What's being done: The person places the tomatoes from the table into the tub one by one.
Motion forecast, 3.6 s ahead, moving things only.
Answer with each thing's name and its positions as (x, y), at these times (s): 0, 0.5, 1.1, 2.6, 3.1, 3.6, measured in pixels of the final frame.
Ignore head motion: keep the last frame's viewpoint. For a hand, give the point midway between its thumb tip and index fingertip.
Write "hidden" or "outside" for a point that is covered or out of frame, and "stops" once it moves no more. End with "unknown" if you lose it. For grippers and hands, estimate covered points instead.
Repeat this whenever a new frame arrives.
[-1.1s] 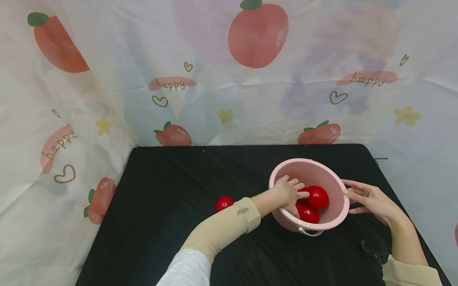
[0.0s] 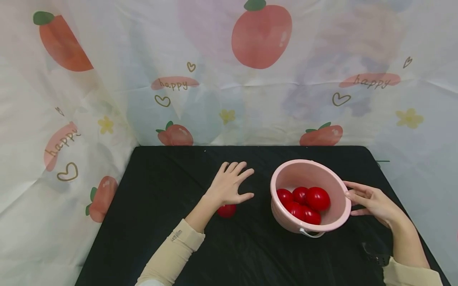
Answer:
red tomato: (227, 208) (227, 208) (226, 207) (287, 169) (305, 183) (306, 189)
left hand: (261, 182) (240, 198) (235, 206) (294, 169) (311, 184) (311, 189)

